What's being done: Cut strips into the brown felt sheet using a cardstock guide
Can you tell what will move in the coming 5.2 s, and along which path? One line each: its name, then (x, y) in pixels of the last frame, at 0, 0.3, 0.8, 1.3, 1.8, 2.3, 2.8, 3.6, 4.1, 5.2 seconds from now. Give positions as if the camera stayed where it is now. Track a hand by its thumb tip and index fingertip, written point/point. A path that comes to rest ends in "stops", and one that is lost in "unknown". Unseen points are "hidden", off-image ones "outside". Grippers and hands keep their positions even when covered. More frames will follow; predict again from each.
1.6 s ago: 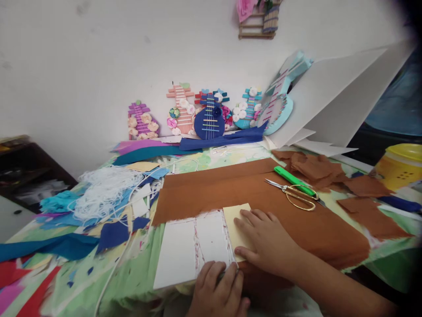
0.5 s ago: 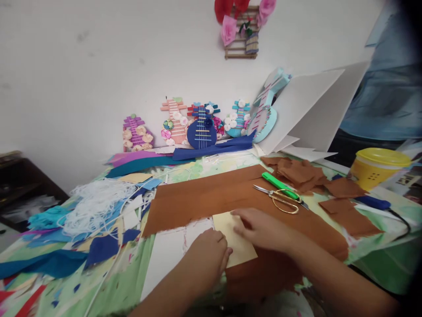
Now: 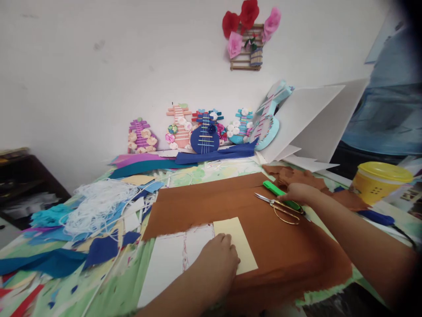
green and black utility knife: (282, 195) (275, 186) (259, 166) (235, 195) (248, 197) (241, 199) (240, 199) (240, 200) (241, 198) (243, 197)
left hand: (234, 259)/(232, 263) (238, 266)/(236, 262) (237, 264)/(237, 252) (241, 263)/(236, 246) (239, 263)/(238, 253) (239, 262)/(238, 255) (238, 263)/(234, 258) stops

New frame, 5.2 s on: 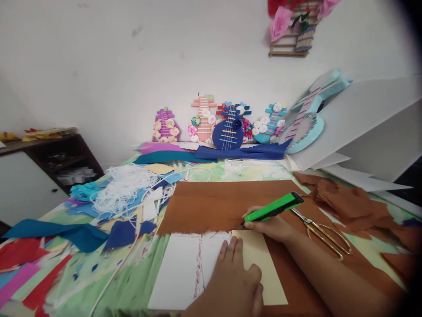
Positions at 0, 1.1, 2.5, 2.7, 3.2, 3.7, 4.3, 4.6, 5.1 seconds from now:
green and black utility knife: (272, 209) (272, 208) (277, 207) (276, 207) (278, 207) (282, 205) (284, 205) stops
right hand: (245, 225)/(244, 219) (247, 226)/(245, 221) (253, 227)/(251, 221) (253, 228)/(251, 222) (256, 227)/(253, 222) (260, 226)/(258, 222) (261, 225)/(260, 222) (261, 226)/(262, 224) (264, 223)/(264, 222)

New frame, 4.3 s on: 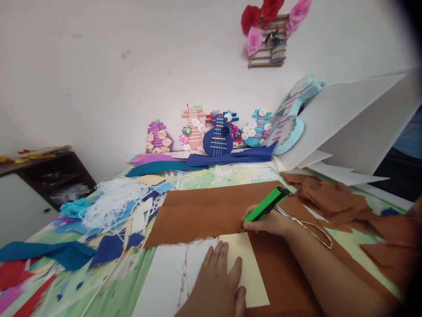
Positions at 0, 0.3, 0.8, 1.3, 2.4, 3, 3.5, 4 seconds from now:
green and black utility knife: (265, 205) (264, 203) (265, 203) (264, 203) (266, 198) (270, 202) (276, 208) (278, 209)
left hand: (247, 292)/(241, 260) (246, 292)/(241, 261) (246, 294)/(239, 262) (242, 291)/(240, 260) (253, 293)/(246, 257) (254, 295)/(248, 254) (254, 294)/(254, 248) (253, 289)/(250, 241)
right hand: (244, 227)/(244, 224) (244, 228)/(247, 226) (247, 225)/(249, 223) (245, 224)/(245, 222) (243, 212)/(244, 212) (248, 214)/(252, 220) (247, 222)/(258, 223) (247, 220)/(259, 223)

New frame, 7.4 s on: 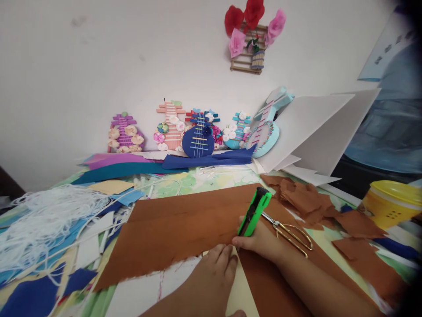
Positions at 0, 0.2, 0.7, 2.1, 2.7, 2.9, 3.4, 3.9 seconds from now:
green and black utility knife: (254, 212) (256, 210) (254, 210) (253, 214) (265, 225) (266, 223) (262, 221) (259, 211)
left hand: outside/(238, 257) outside/(238, 257) outside/(238, 257) (247, 315)/(236, 256) outside/(237, 255) outside/(237, 255) (233, 272)/(237, 256) unknown
right hand: (231, 239)/(244, 234) (231, 238)/(244, 232) (232, 238)/(245, 234) (232, 241)/(245, 239) (236, 254)/(247, 247) (236, 248)/(247, 244) (235, 243)/(246, 241) (236, 230)/(244, 229)

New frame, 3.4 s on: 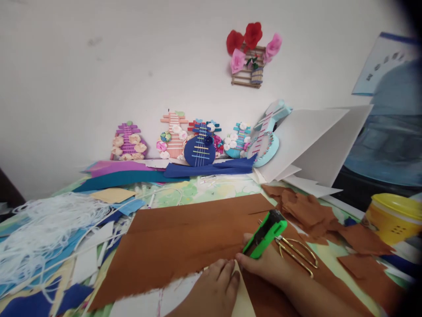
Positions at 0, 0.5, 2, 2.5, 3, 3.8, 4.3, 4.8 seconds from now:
green and black utility knife: (264, 235) (262, 225) (278, 250) (273, 258) (276, 248) (273, 253) (277, 244) (272, 244)
right hand: (237, 259)/(249, 257) (238, 245)/(246, 243) (243, 260)/(257, 264) (243, 264)/(253, 267) (243, 263)/(255, 266) (241, 268)/(254, 270) (242, 264)/(256, 265) (243, 263)/(256, 267)

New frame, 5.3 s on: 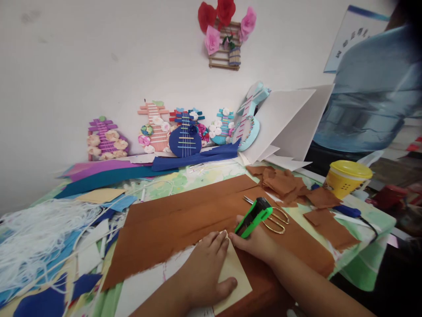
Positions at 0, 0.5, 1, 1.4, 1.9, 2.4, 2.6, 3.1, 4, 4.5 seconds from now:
right hand: (229, 234)/(240, 234) (233, 229)/(243, 231) (231, 237)/(242, 236) (231, 236)/(242, 235) (234, 231)/(244, 232) (232, 245)/(242, 242) (230, 244)/(243, 241) (231, 241)/(243, 236) stops

